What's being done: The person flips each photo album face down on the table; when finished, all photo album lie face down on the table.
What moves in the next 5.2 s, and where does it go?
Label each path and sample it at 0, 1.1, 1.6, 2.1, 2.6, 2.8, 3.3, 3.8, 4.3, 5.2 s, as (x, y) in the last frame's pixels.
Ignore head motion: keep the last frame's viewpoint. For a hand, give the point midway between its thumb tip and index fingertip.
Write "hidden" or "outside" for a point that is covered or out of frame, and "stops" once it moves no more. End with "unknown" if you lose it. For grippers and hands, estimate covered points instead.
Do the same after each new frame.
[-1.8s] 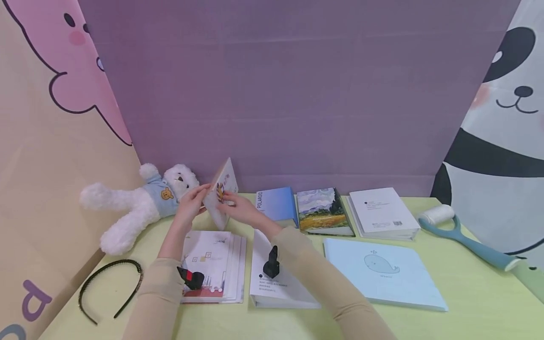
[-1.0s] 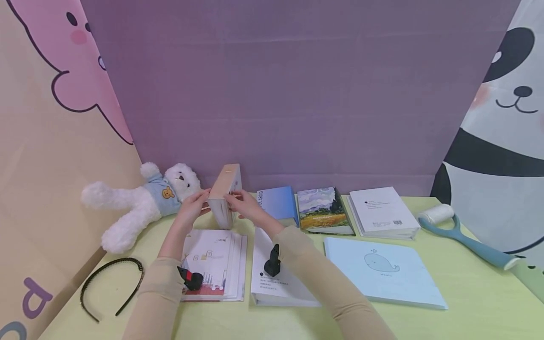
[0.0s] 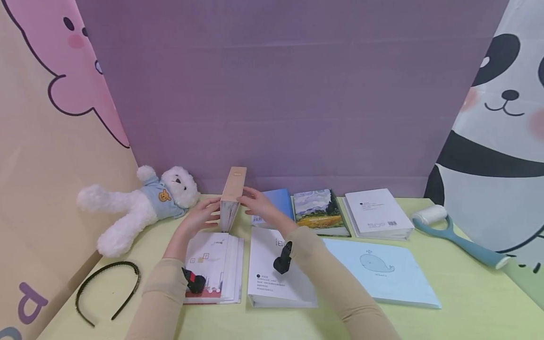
small peach illustrated photo album: (232, 198) (230, 203) (228, 204) (227, 206) (225, 207) (224, 207) (223, 209) stops
left hand: (233, 200) (235, 207) (235, 211) (233, 215) (232, 215) (233, 216) (233, 219) (234, 219) (232, 215) (267, 204)
right hand: (251, 191) (254, 200) (255, 206) (256, 208) (252, 213) (252, 214) (247, 213) (247, 215) (254, 208) (306, 204)

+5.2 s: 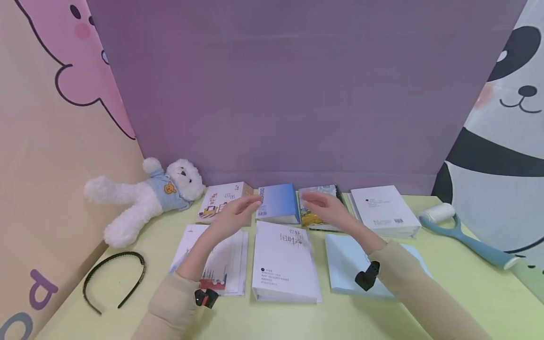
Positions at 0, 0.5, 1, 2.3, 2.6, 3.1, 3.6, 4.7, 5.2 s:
light blue whale photo album: (381, 268) (381, 268) (381, 268) (383, 269) (384, 267) (384, 265) (388, 265) (377, 250) (372, 235)
left hand: (273, 200) (304, 213) (335, 234) (341, 261) (342, 263) (348, 265) (350, 255) (363, 249) (366, 243)
right hand: (312, 200) (334, 225) (353, 248) (357, 275) (360, 267) (357, 267) (357, 263) (381, 215) (394, 206)

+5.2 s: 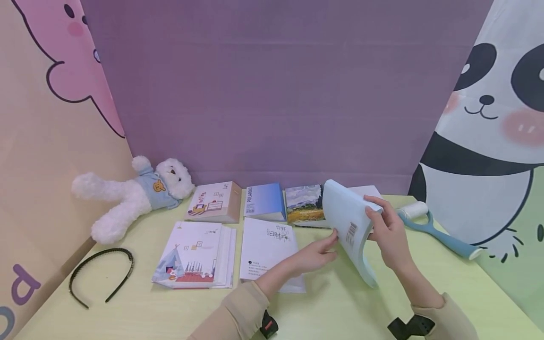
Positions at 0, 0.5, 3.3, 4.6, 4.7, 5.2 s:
light blue whale photo album: (352, 229) (353, 220) (358, 256) stops
left hand: (346, 236) (348, 238) (347, 267) (339, 251) (333, 244) (289, 225)
right hand: (371, 201) (387, 198) unknown

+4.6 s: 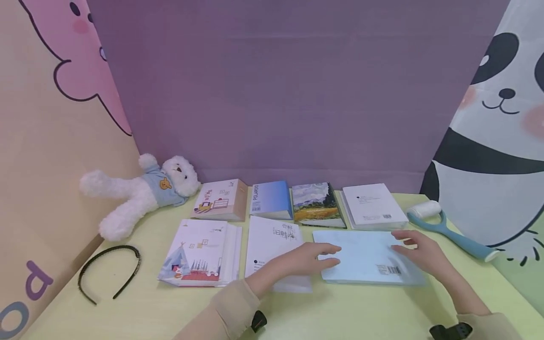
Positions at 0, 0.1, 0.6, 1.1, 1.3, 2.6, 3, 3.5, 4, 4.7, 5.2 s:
white photo album with black calligraphy: (278, 253) (278, 253) (278, 253) (278, 253) (278, 253) (278, 252) (275, 248) (272, 245) (266, 241) (271, 239) (285, 240)
left hand: (347, 252) (341, 245) (295, 224) (269, 227) (264, 230) (265, 238) (262, 230) (256, 227) (255, 224) (269, 222) (281, 229)
right hand: (397, 239) (389, 234) (347, 228) (313, 236) (308, 239) (300, 248) (294, 245) (283, 246) (283, 232) (289, 221) (301, 221)

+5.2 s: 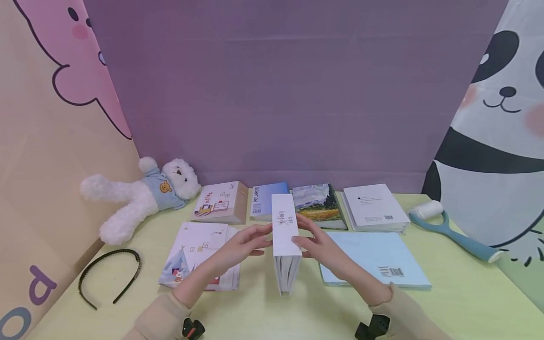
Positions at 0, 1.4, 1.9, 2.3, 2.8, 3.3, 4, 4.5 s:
white photo album with black calligraphy: (286, 242) (279, 254) stops
left hand: (281, 231) (275, 251) (272, 254) (272, 254) (272, 250) (273, 251) (267, 245) (245, 234)
right hand: (302, 223) (311, 244) (312, 247) (311, 248) (310, 244) (310, 244) (304, 239) (279, 237)

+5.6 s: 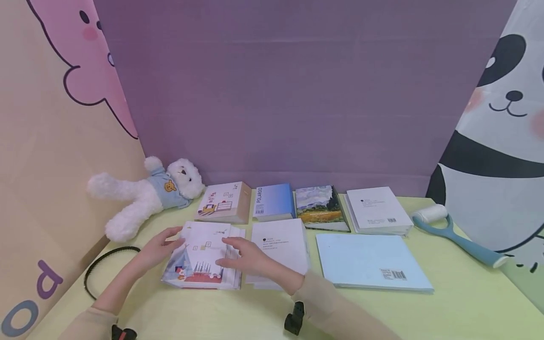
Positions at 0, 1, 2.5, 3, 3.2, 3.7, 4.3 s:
photo album with tent illustration: (206, 255) (205, 252) (191, 240) (197, 238) (200, 237) (208, 241) (217, 245)
left hand: (198, 231) (196, 238) (194, 213) (203, 217) (206, 218) (213, 234) (223, 243)
right hand: (232, 247) (229, 253) (207, 232) (212, 224) (216, 223) (228, 224) (240, 230)

